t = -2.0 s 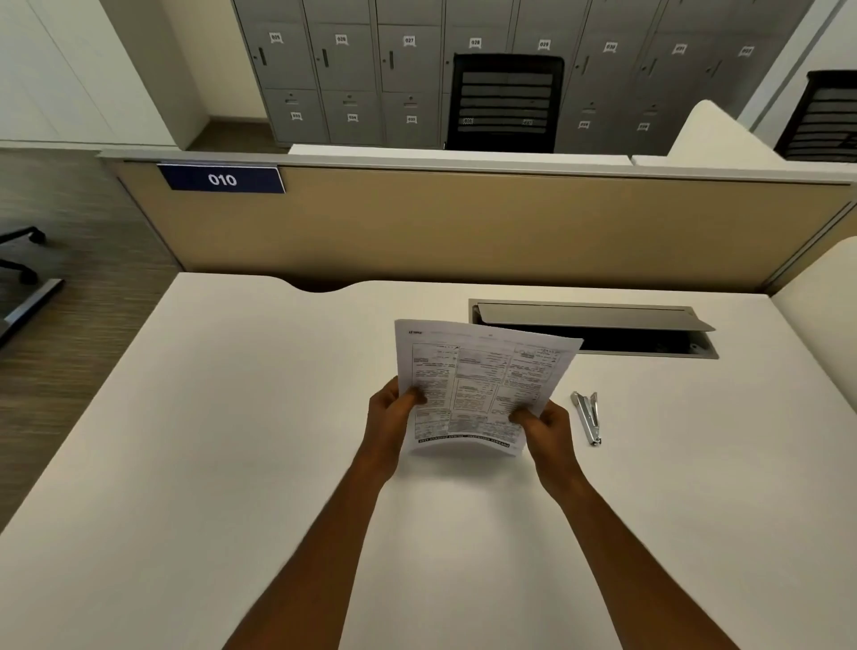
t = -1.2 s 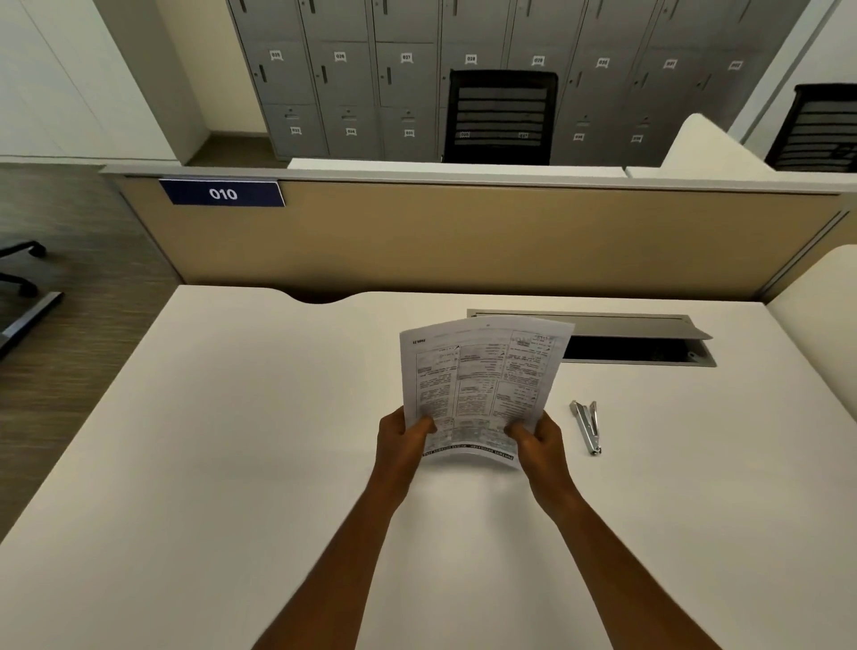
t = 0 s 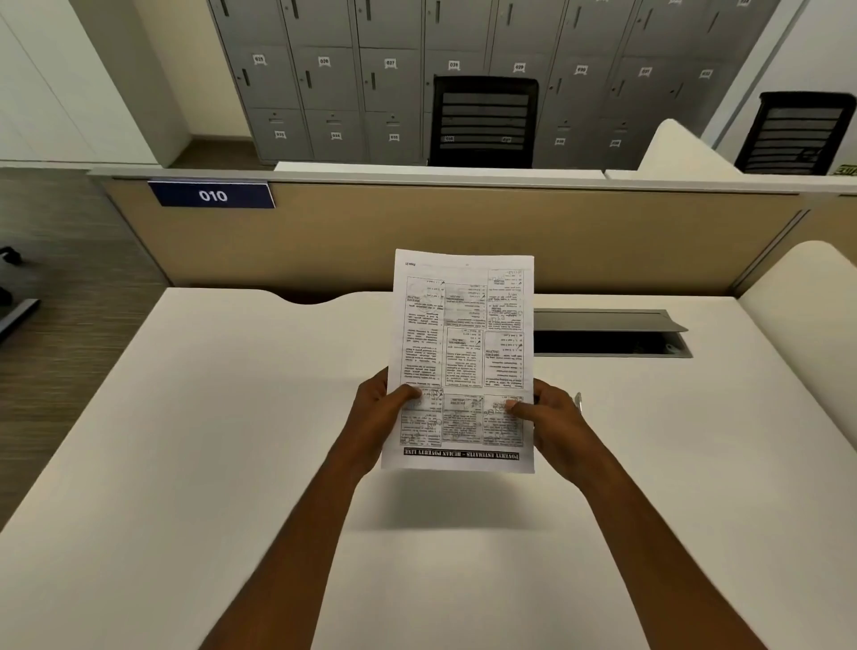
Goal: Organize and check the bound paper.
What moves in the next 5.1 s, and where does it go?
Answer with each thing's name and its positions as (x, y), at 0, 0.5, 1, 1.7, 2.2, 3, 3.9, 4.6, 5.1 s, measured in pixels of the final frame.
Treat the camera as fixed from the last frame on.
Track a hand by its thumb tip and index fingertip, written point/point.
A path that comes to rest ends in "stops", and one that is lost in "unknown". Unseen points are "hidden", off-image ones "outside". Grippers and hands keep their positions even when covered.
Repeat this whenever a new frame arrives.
stack of printed paper sheets: (462, 362) (467, 367) (459, 388) (453, 362) (439, 364) (461, 431) (460, 407) (472, 412) (470, 398)
left hand: (417, 391)/(427, 368) (417, 391)/(423, 368) (416, 420)/(417, 397) (418, 411)/(419, 394) (407, 382)/(323, 367) (447, 421)/(442, 414) (412, 399)/(417, 393) (417, 374)/(425, 356) (414, 370)/(420, 350)
right hand: (505, 405)/(496, 381) (505, 401)/(502, 378) (498, 425)/(496, 403) (506, 409)/(501, 402) (528, 367)/(519, 360) (493, 424)/(491, 403) (554, 397)/(547, 392) (539, 374)/(542, 352) (519, 383)/(518, 363)

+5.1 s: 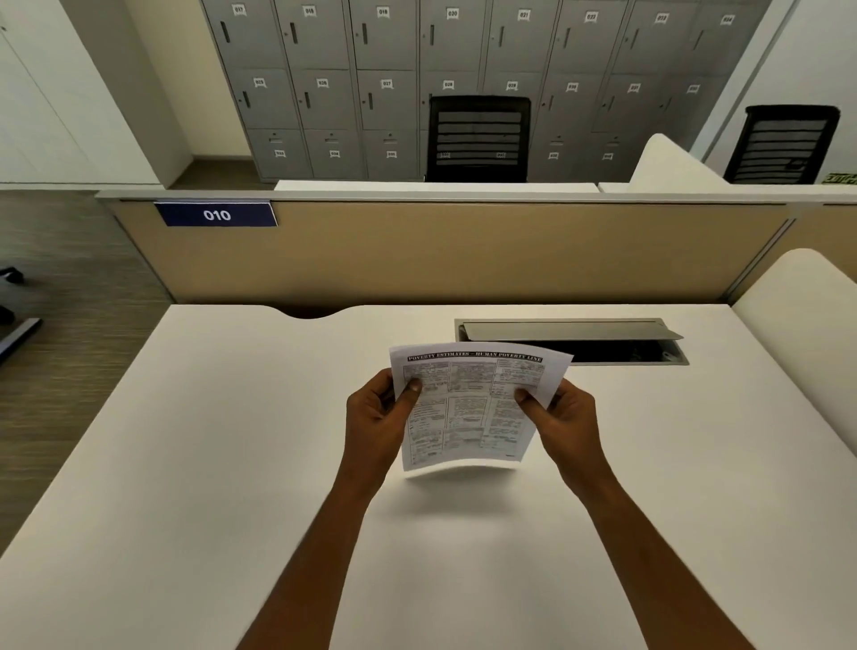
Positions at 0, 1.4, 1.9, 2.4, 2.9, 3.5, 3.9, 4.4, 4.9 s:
stack of printed paper sheets: (470, 407) (470, 418) (468, 423) (469, 420) (472, 413) (434, 401) (429, 419) (419, 431) (418, 433)
left hand: (415, 380)/(421, 362) (401, 323)/(411, 321) (394, 324)/(413, 319) (391, 327)/(409, 321) (430, 382)/(434, 371) (441, 357)/(445, 362) (452, 374)/(454, 378) (453, 387)/(459, 387) (450, 393)/(453, 397)
right hand: (518, 392)/(516, 372) (515, 410)/(514, 390) (512, 415)/(510, 394) (513, 417)/(508, 397) (518, 414)/(516, 396) (521, 452)/(525, 439) (570, 428)/(581, 425) (558, 407)/(578, 416) (549, 403)/(554, 411)

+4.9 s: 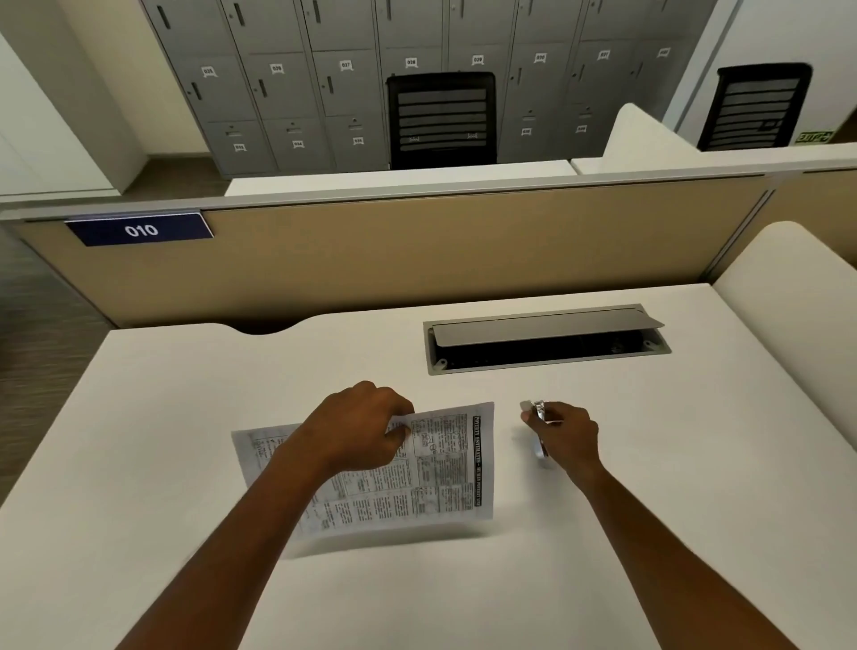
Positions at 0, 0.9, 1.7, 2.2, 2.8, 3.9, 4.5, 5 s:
stack of printed paper sheets: (375, 472) (372, 486) (370, 496) (359, 502) (354, 504) (362, 506) (386, 490) (417, 442)
small silver stapler: (540, 428) (510, 466) (494, 491) (483, 481) (481, 480) (485, 468) (554, 430) (544, 433)
left hand: (408, 422)/(414, 424) (402, 434)/(410, 433) (399, 442)/(410, 431) (397, 444)/(412, 432) (396, 445)/(409, 437) (402, 446)/(416, 435) (388, 433)/(399, 439) (352, 399)/(370, 384)
right hand: (525, 413)/(531, 420) (498, 454)/(499, 419) (467, 473)/(470, 433) (468, 481)/(467, 453) (470, 486)/(470, 460) (467, 479)/(474, 461) (539, 382)/(531, 400) (529, 414)/(529, 413)

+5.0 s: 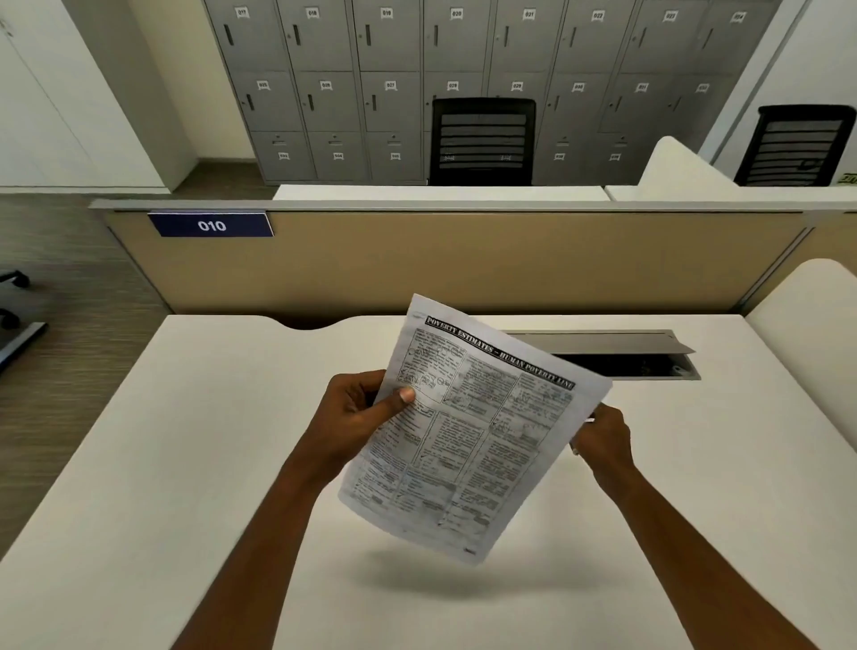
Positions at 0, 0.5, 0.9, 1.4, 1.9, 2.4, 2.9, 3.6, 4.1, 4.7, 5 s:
stack of printed paper sheets: (465, 432) (473, 425) (475, 419) (467, 408) (482, 420) (487, 428) (490, 434) (495, 423) (488, 434) (489, 480) (486, 472)
small silver stapler: (580, 437) (569, 446) (567, 453) (569, 469) stops
left hand: (409, 387)/(423, 376) (406, 387)/(417, 374) (413, 390)/(423, 377) (417, 386)/(426, 369) (403, 351)/(417, 342) (400, 327)/(407, 315) (402, 330)/(405, 301) (416, 354)/(404, 324) (436, 428)/(437, 421) (448, 481)/(441, 464) (461, 495)/(430, 451)
right hand: (561, 422)/(563, 421) (560, 442)/(569, 459) (557, 454)/(574, 471) (562, 356)/(520, 359) (541, 401)/(532, 373) (547, 409)/(538, 386) (549, 416)/(538, 396) (554, 428)/(547, 415) (532, 448)/(532, 437) (529, 482)/(538, 456) (522, 488)/(542, 455)

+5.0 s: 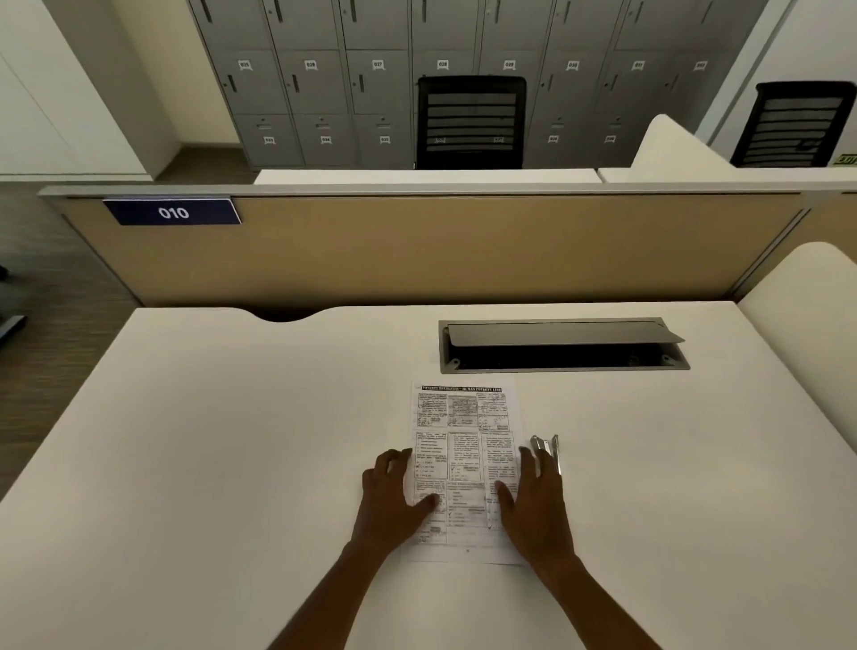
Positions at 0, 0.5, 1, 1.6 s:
right hand: (502, 486)/(523, 451) (502, 475)/(513, 451) (501, 482)/(512, 458) (538, 471)/(555, 455)

